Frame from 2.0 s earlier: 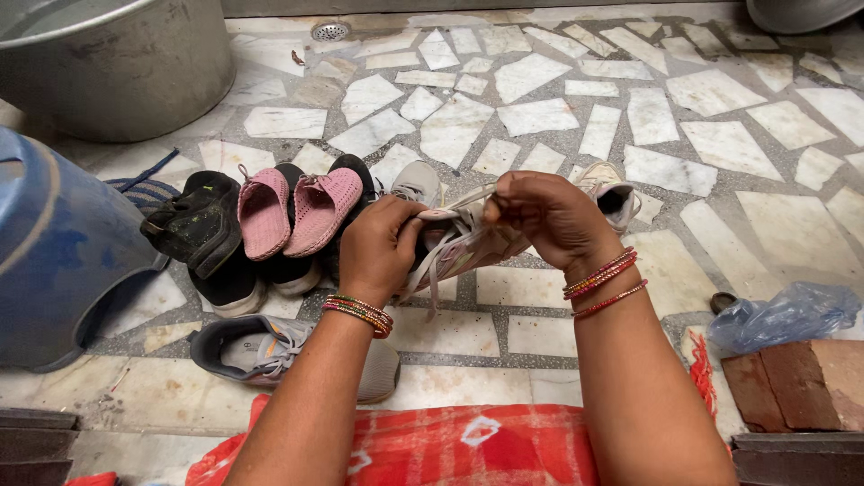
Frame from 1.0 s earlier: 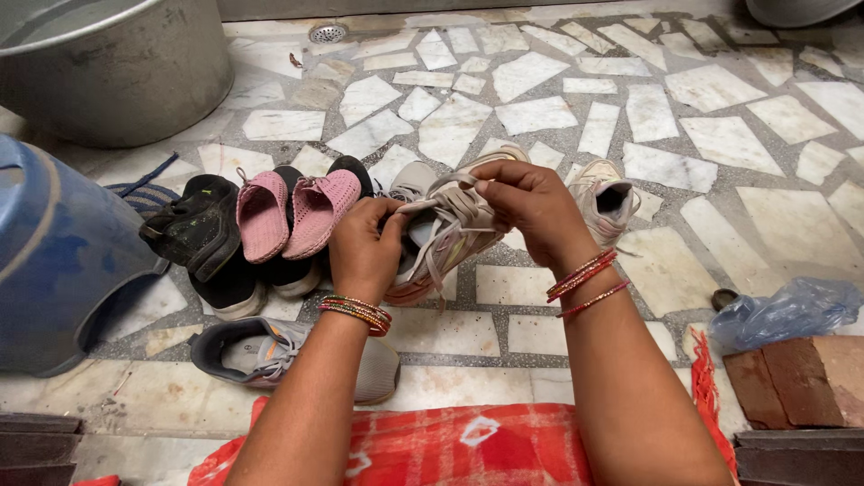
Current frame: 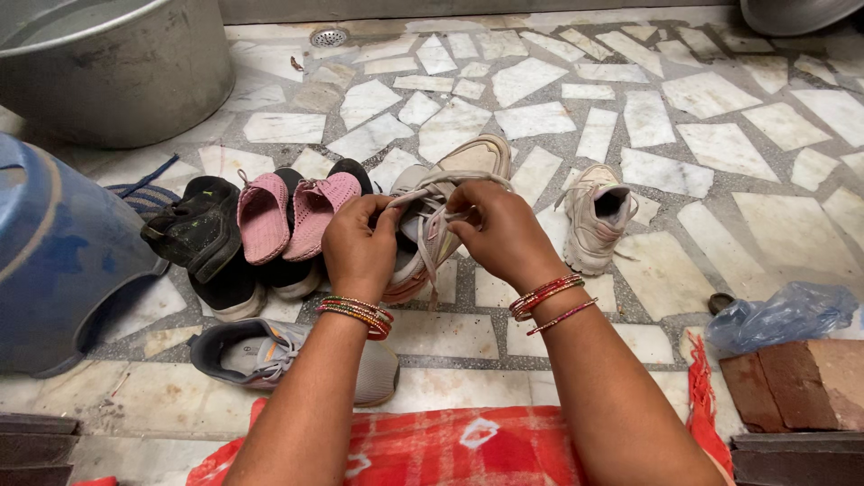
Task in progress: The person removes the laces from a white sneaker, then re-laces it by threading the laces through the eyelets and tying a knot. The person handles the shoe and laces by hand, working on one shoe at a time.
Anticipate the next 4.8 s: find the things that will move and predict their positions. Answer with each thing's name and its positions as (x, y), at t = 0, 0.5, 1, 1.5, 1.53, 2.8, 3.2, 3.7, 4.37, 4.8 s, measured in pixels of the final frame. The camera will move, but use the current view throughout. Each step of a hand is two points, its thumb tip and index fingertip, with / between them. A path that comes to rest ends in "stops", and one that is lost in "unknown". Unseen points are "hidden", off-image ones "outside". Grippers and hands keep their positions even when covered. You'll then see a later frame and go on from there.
white sneaker with laces: (443, 213) (441, 214) (442, 209) (461, 234) (460, 234) (443, 241) (443, 232) (440, 226) (445, 234) (437, 223)
left hand: (396, 208)/(392, 205) (389, 210)/(387, 207) (392, 206)/(391, 200) (425, 221)/(426, 211) (426, 221)/(427, 212) (419, 218)/(426, 206) (413, 218)/(416, 204) (397, 216)/(399, 204) (413, 220)/(416, 208) (404, 214)/(409, 205)
right hand: (449, 225)/(450, 209) (468, 216)/(452, 214) (491, 212)/(494, 198) (497, 206)/(502, 194) (503, 206)/(507, 191) (444, 220)/(456, 219) (440, 231)/(456, 227) (427, 252)/(431, 247) (437, 235)/(439, 240) (453, 208)/(465, 207)

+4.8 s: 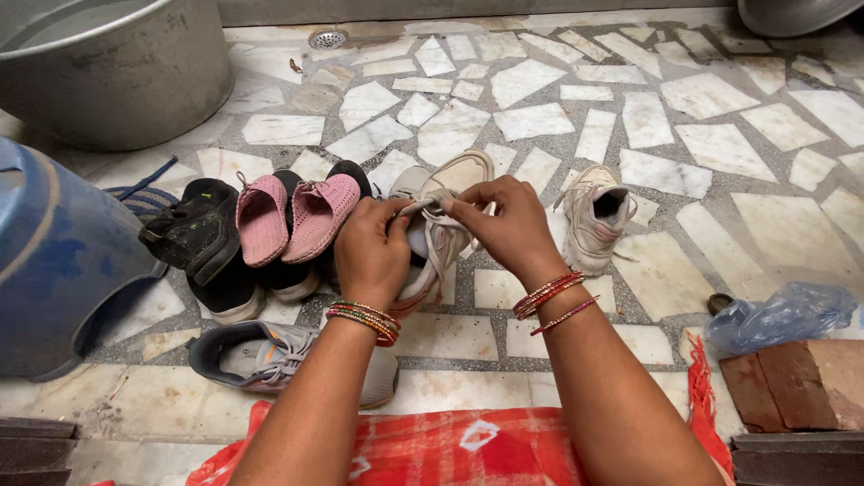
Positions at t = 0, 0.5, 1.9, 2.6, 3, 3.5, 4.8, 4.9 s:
white sneaker with laces: (436, 224) (437, 231) (448, 206) (458, 225) (465, 243) (463, 224) (454, 238) (452, 237)
left hand: (403, 215)/(408, 206) (406, 219)/(410, 207) (408, 213)/(415, 197) (417, 220)/(415, 201) (427, 222)/(433, 215) (445, 249)/(441, 221) (416, 220)/(395, 218) (413, 221)/(395, 225)
right hand: (452, 209)/(464, 209) (436, 242)/(445, 245) (463, 202)/(472, 195) (478, 201)/(479, 200) (477, 203)/(478, 205) (466, 211)/(465, 210) (451, 246)/(439, 232) (453, 251)/(442, 231)

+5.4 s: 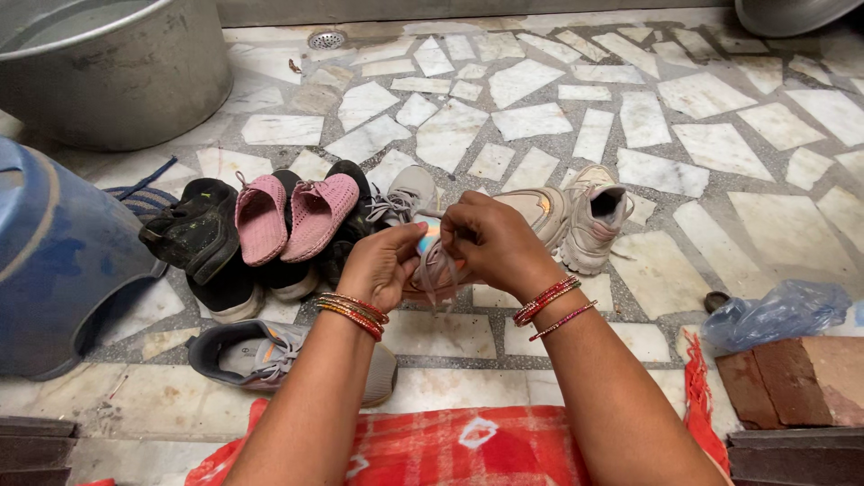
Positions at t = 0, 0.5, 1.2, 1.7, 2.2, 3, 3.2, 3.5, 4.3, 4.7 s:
white sneaker with laces: (459, 243) (456, 211) (452, 189) (446, 186) (463, 190) (461, 193) (461, 195) (453, 195) (448, 196) (460, 198)
left hand: (419, 225)/(422, 226) (416, 212)/(426, 212) (414, 202)/(417, 194) (401, 206)/(405, 200) (423, 210)/(426, 205) (419, 209)/(425, 207) (417, 213)/(424, 206) (412, 212)/(419, 202) (404, 219)/(411, 209) (415, 215)/(421, 213)
right hand: (455, 246)/(452, 240) (474, 231)/(468, 224) (464, 214)/(469, 208) (451, 217)/(446, 208) (475, 206)/(480, 210) (466, 220)/(474, 208) (460, 227)/(469, 217) (454, 234)/(458, 223) (461, 218)/(468, 202) (484, 208)/(481, 203)

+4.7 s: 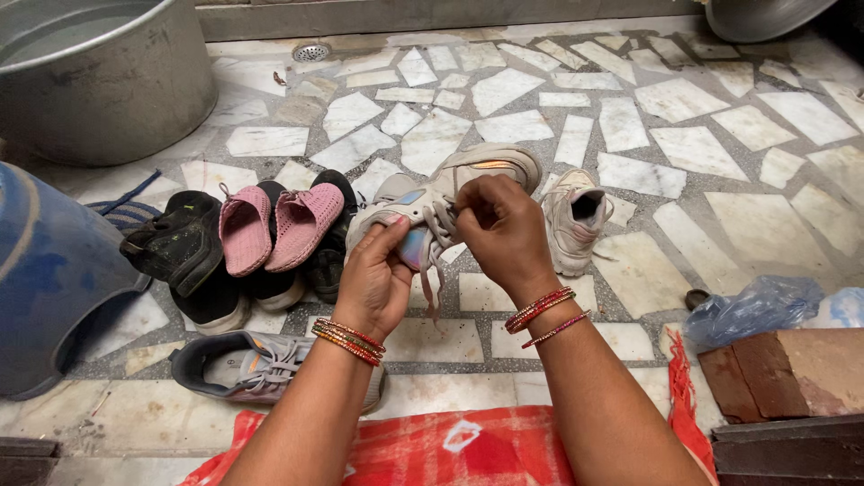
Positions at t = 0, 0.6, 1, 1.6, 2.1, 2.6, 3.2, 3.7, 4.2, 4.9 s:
white sneaker with laces: (440, 203) (428, 200) (424, 199) (421, 211) (422, 214) (409, 201) (399, 201) (382, 188) (397, 187) (397, 188)
left hand: (397, 220)/(403, 219) (385, 219)/(397, 214) (376, 213)/(390, 204) (374, 219)/(385, 211) (382, 219)/(386, 219) (358, 214)/(369, 206) (348, 211)/(354, 202) (325, 205)/(335, 202) (346, 206)/(350, 195) (336, 209)/(349, 202)
right hand: (464, 212)/(460, 206) (443, 226)/(445, 220) (441, 227)/(439, 224) (445, 245)/(444, 254) (461, 228)/(461, 248) (478, 215)/(471, 221) (492, 199)/(493, 202) (498, 195)/(495, 188) (473, 202)/(472, 201) (445, 252)/(443, 251)

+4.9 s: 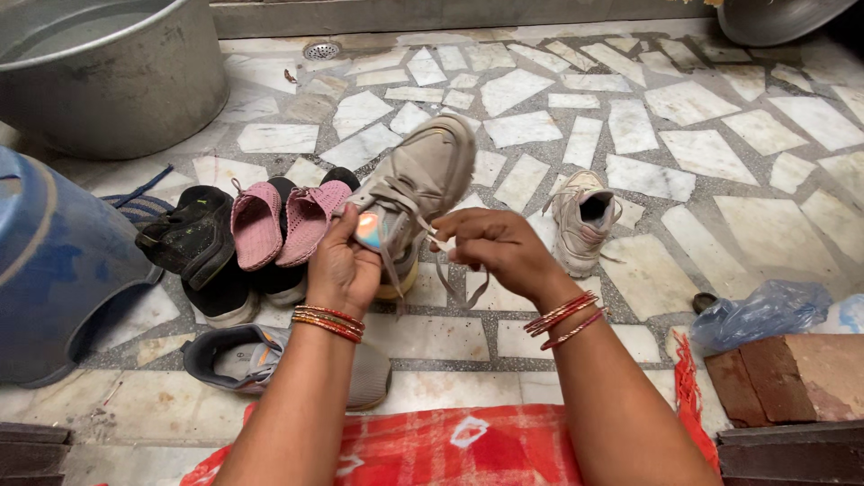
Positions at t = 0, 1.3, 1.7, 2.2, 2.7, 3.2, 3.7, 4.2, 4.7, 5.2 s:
white sneaker with laces: (408, 186) (424, 197) (440, 205) (440, 213) (438, 214) (435, 220) (424, 207) (433, 216) (417, 212) (433, 218)
left hand: (347, 206)/(360, 200) (382, 215)/(388, 206) (399, 222)/(409, 211) (396, 222)/(408, 220) (391, 220)/(402, 220) (400, 226)/(410, 228) (372, 212)/(386, 206) (393, 221)/(401, 222) (367, 217)/(376, 208) (397, 224)/(409, 221)
right hand: (455, 250)/(453, 249) (448, 225)/(444, 217) (439, 230)/(443, 220) (449, 253)/(451, 245) (438, 254)/(449, 253) (439, 243)/(449, 245) (453, 247)/(464, 246) (432, 238)/(440, 232) (448, 271)/(455, 263) (435, 242)/(444, 241)

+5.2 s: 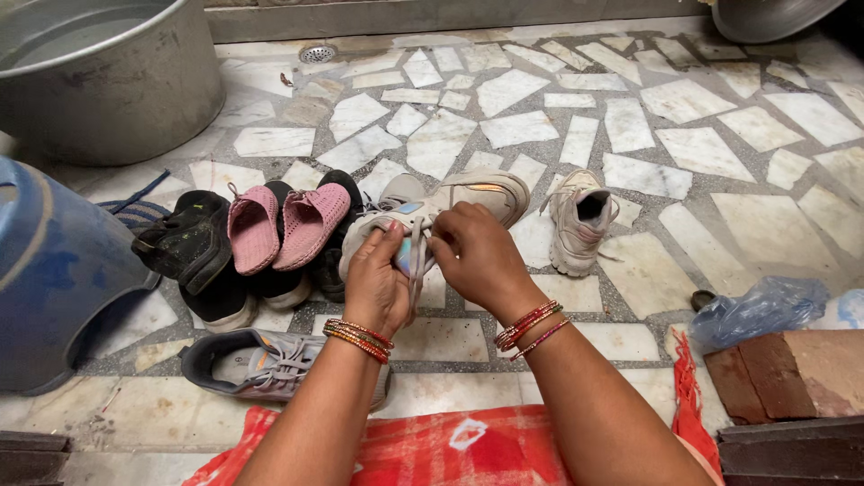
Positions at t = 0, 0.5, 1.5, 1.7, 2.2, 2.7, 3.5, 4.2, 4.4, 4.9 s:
white sneaker with laces: (429, 219) (370, 200) (403, 212) (403, 210) (423, 205) (356, 187) (433, 212) (434, 223) (432, 225) (427, 228)
left hand: (393, 225)/(405, 222) (321, 209)/(332, 201) (358, 213)/(367, 204) (359, 214)/(368, 204) (384, 216)/(395, 213) (305, 203)/(313, 193) (402, 222)/(413, 221) (404, 221)/(413, 225) (401, 226)/(412, 224) (390, 220)/(404, 220)
right hand: (431, 242)/(440, 241) (465, 282)/(474, 281) (470, 284)/(469, 286) (486, 292)/(479, 291) (422, 240)/(436, 227) (466, 255)/(470, 258) (449, 223)/(459, 219) (452, 229)/(460, 230) (455, 242)/(459, 233) (447, 243)/(448, 252)

